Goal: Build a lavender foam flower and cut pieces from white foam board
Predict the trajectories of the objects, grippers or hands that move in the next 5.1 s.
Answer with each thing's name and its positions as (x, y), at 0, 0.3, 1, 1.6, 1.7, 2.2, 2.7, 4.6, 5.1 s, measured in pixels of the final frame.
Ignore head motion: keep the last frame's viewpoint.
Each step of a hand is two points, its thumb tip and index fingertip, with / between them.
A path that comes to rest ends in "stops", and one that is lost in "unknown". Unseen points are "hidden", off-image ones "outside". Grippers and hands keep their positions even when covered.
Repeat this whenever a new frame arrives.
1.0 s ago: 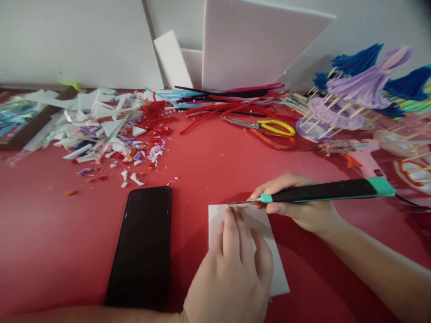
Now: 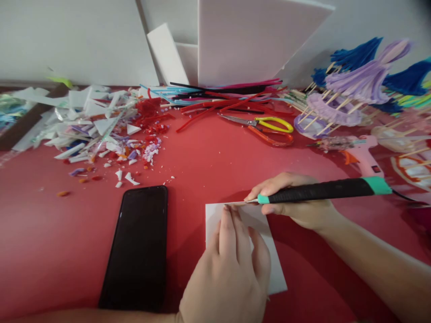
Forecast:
black and green utility knife: (315, 191) (316, 192) (326, 190) (331, 188) (332, 188) (338, 189) (344, 187) (296, 157) (274, 171)
left hand: (257, 262)/(254, 230) (257, 261)/(255, 229) (255, 263)/(255, 229) (254, 261)/(255, 229) (253, 261)/(254, 229) (253, 262)/(254, 230) (252, 262)/(254, 231) (267, 282)/(250, 230) (271, 293)/(253, 229)
right hand: (261, 214)/(266, 197) (262, 212)/(267, 197) (269, 213)/(274, 196) (272, 212)/(278, 196) (273, 211)/(278, 195) (275, 212)/(282, 195) (278, 210)/(285, 194) (284, 170)/(279, 152) (266, 193)/(255, 188)

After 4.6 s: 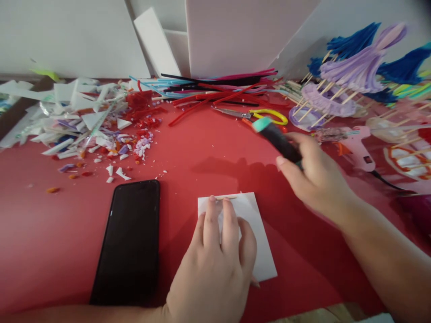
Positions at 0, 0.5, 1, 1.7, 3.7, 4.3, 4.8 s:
black and green utility knife: (286, 149) (265, 164) stops
small white foam board square: (235, 237) (237, 237) (240, 242) (238, 259) (237, 251) stops
short wooden stick: (225, 198) (225, 198) (232, 200) (233, 219) (229, 212) stops
left hand: (256, 271)/(241, 222) (260, 281)/(243, 221) (253, 311)/(247, 231) (258, 281)/(246, 237) (248, 272)/(247, 241) (249, 273)/(249, 240) (251, 282)/(248, 239)
right hand: (274, 162)/(270, 144) (255, 185)/(245, 180) (246, 197)/(241, 199) (247, 215)/(241, 220) (244, 207)/(234, 217) (243, 206)/(236, 218) (269, 170)/(268, 160)

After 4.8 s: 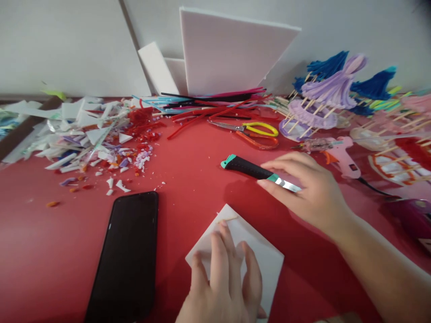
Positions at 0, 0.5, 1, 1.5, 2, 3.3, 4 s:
black and green utility knife: (259, 172) (291, 144) (327, 163) (299, 195) (291, 198) (299, 197) (307, 195)
left hand: (251, 295)/(246, 249) (260, 299)/(247, 248) (264, 299)/(247, 249) (255, 284)/(246, 250) (253, 285)/(246, 249) (257, 294)/(247, 249) (258, 294)/(248, 250)
right hand: (263, 180)/(262, 170) (305, 153)/(287, 145) (291, 184)/(280, 171) (272, 200)/(268, 196) (256, 204)/(255, 205) (260, 204)/(260, 205) (268, 203)/(269, 203)

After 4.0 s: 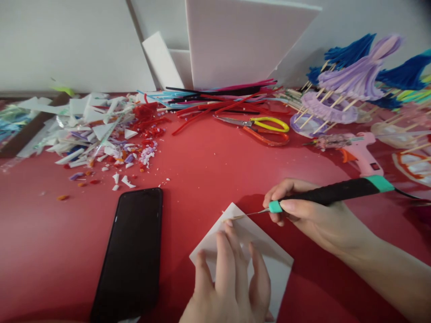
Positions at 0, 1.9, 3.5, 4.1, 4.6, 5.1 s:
black and green utility knife: (322, 196) (275, 176) stops
small white foam board square: (240, 261) (241, 259) (259, 262) (254, 252) (255, 259) (255, 259)
short wooden stick: (236, 218) (233, 219) (231, 209) (233, 217) (230, 225) (229, 224)
left hand: (264, 297)/(253, 251) (267, 298)/(250, 239) (260, 315)/(273, 296) (243, 273)/(251, 246) (235, 276)/(248, 246) (234, 277)/(246, 250)
right hand: (277, 203)/(278, 203) (273, 180)/(263, 167) (248, 209)/(234, 210) (245, 218)/(234, 218) (243, 227)/(233, 228) (244, 226)/(233, 228)

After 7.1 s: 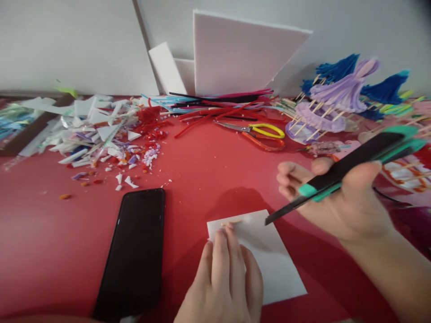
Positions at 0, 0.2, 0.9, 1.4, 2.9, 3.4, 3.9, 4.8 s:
black and green utility knife: (327, 183) (347, 184) (305, 204) (301, 202) (308, 201) (315, 200) (321, 198) (283, 185)

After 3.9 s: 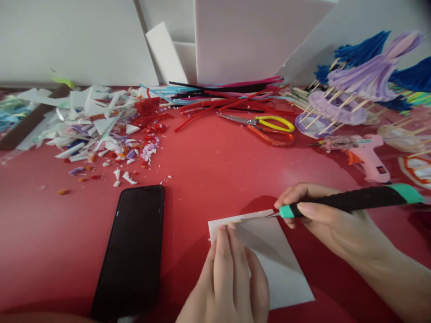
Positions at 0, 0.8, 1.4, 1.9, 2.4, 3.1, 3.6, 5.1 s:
black and green utility knife: (340, 203) (293, 184) (275, 178) (280, 180) stops
small white foam board square: (257, 258) (255, 259) (256, 261) (257, 258) (257, 256) (252, 233) (261, 245) (256, 265)
short wooden stick: (234, 223) (232, 222) (237, 225) (237, 222) (239, 221) (250, 209) (246, 230) (243, 235)
left hand: (242, 276)/(249, 253) (246, 272)/(246, 248) (249, 280)/(249, 252) (258, 319)/(252, 247) outside/(252, 242) (236, 295)/(236, 242) (266, 321)/(254, 269) (242, 287)/(253, 270)

